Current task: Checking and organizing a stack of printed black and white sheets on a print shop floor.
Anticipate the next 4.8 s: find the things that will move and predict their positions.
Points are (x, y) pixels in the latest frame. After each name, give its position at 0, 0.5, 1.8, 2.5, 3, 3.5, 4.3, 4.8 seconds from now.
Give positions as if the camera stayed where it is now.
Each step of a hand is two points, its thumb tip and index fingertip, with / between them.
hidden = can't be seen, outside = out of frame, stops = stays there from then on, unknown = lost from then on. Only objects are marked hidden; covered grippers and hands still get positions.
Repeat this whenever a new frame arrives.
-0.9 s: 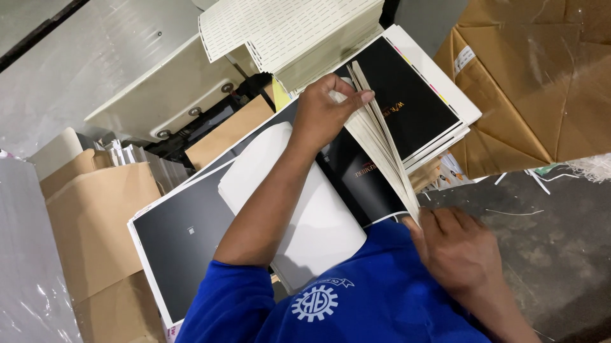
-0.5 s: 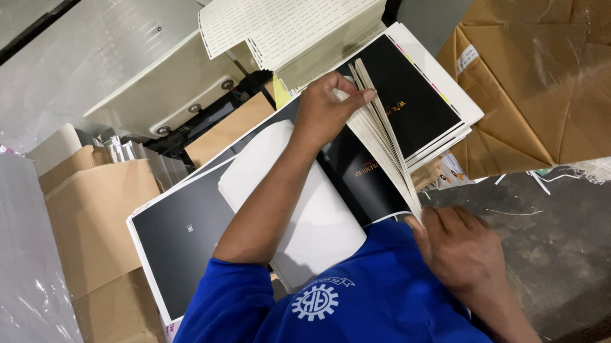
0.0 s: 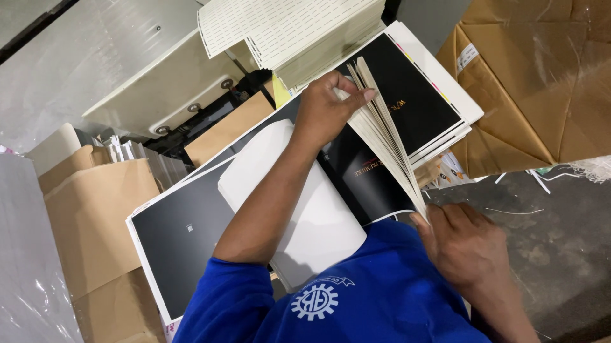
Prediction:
left hand: (374, 93)/(353, 98) (374, 93)/(354, 98) (372, 93)/(354, 100) (367, 92)/(356, 72) (372, 96)/(349, 99) stops

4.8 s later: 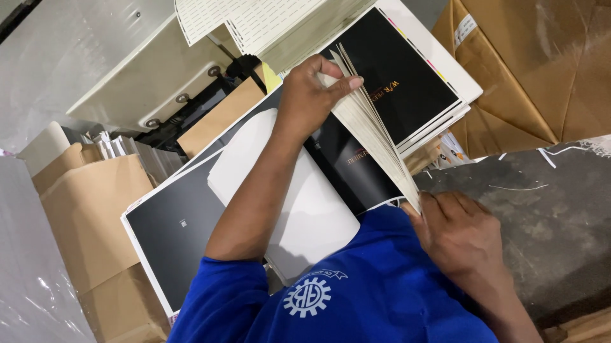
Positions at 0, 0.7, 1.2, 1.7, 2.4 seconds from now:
bunch of black printed sheets: (341, 162) (346, 161) (359, 159) (325, 194) (285, 187)
left hand: (359, 81)/(337, 83) (362, 78)/(339, 78) (400, 52)/outside outside (132, 235)/(118, 248)
right hand: (407, 211)/(423, 200) (410, 201)/(424, 180) (425, 176)/(438, 141) (448, 147)/(436, 132) (421, 136)/(420, 120)

